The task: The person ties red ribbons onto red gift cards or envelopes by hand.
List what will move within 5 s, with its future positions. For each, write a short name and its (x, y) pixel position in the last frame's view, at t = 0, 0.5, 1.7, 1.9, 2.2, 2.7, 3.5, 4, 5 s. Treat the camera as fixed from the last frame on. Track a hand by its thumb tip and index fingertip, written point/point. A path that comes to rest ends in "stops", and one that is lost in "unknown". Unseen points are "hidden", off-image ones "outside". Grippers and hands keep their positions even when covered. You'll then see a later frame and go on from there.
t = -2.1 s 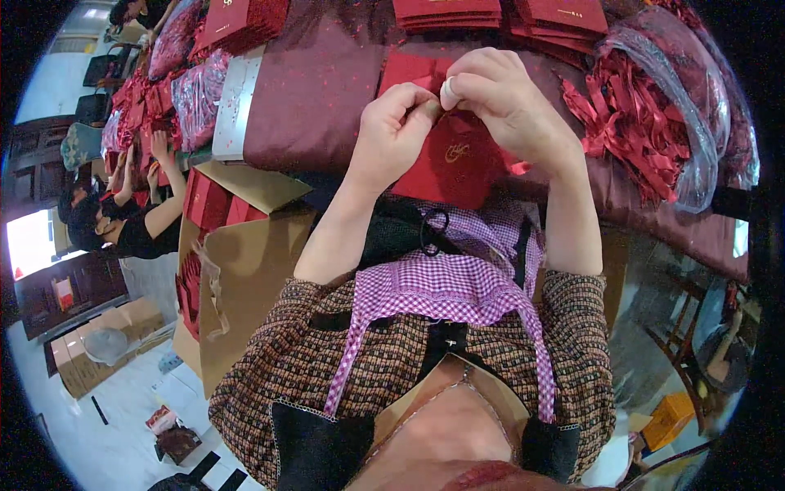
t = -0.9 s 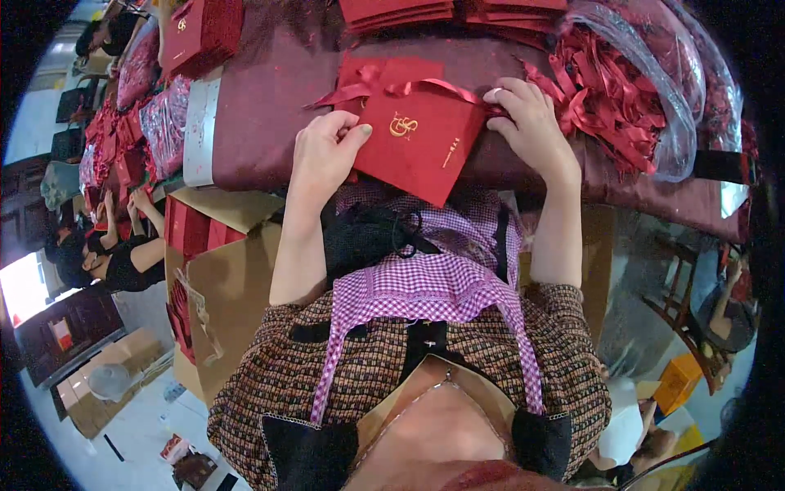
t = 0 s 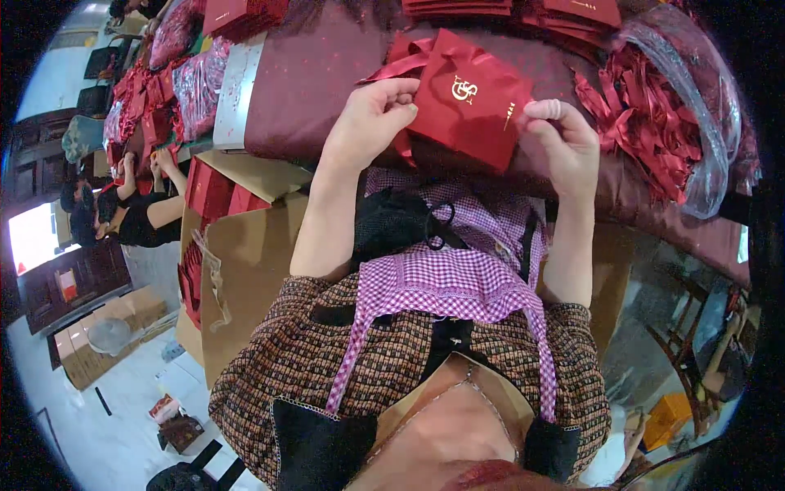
red paper gift bag with gold logo: (469, 102) (479, 93) (488, 93) (495, 96) (486, 127) (477, 226) (495, 153) (433, 135) outside
red satin ribbon: (500, 70) (467, 67) (477, 74) (481, 79) (478, 118) (476, 228) (471, 91) (420, 75) outside
left hand: (415, 106)/(419, 86) (424, 112)/(428, 90) (437, 120)/(446, 102) (444, 124)/(450, 111) (447, 127)/(453, 116) (443, 202)/(456, 195) (366, 80)/(376, 69) (401, 86)/(418, 79) outside
right hand: (528, 125)/(527, 110) (458, 112)/(465, 110) (457, 121)/(470, 117) (461, 126)/(474, 123) (502, 109)/(483, 84) (483, 207)/(483, 198) (509, 109)/(515, 111) (477, 200)/(439, 114) (469, 11)/outside

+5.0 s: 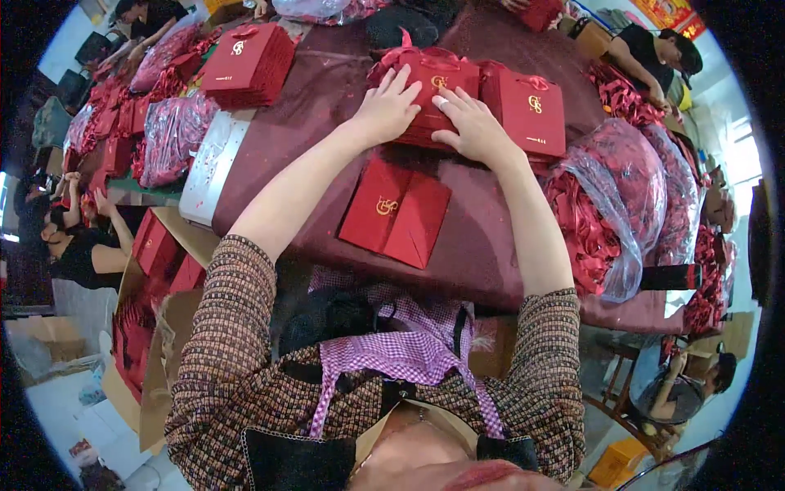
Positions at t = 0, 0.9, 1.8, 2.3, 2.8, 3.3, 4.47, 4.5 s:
red paper gift bag with gold logo and folded base: (395, 211) (418, 221) (408, 239) (413, 255) (415, 267) (376, 310) (388, 297) (387, 296)
red satin ribbon: hidden hidden (520, 207) (495, 241) (498, 253) (493, 270) (442, 266) (442, 269)
left hand: (414, 108)/(417, 83) (376, 186)/(356, 171) (379, 190)/(373, 181) (387, 207)/(385, 193) (393, 222)/(392, 205) (417, 232)/(418, 222) (415, 247)/(418, 240) (408, 244)/(412, 238)
right hand: (438, 133)/(438, 97) (546, 212)/(547, 201) (526, 198)/(526, 194) (420, 224)/(422, 218) (417, 223)/(417, 219) (425, 224)/(419, 219) (428, 232)/(417, 226) (429, 235)/(419, 230)

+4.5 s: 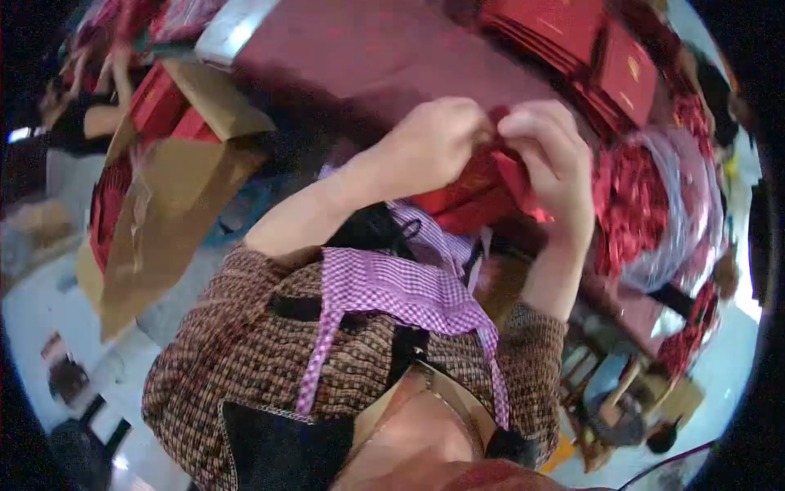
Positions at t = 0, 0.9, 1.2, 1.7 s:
red paper gift bag with gold logo and folded base: (476, 187) (481, 166) (482, 149) (481, 134)
red satin ribbon: (518, 184) (499, 157) (506, 132) (503, 124)
left hand: (483, 142)/(489, 137) (447, 127)/(441, 115) (448, 107)/(437, 100) (449, 96)/(436, 90)
right hand: (514, 140)/(508, 130) (537, 124)/(537, 108) (544, 189)/(551, 172) (541, 186)/(545, 184)

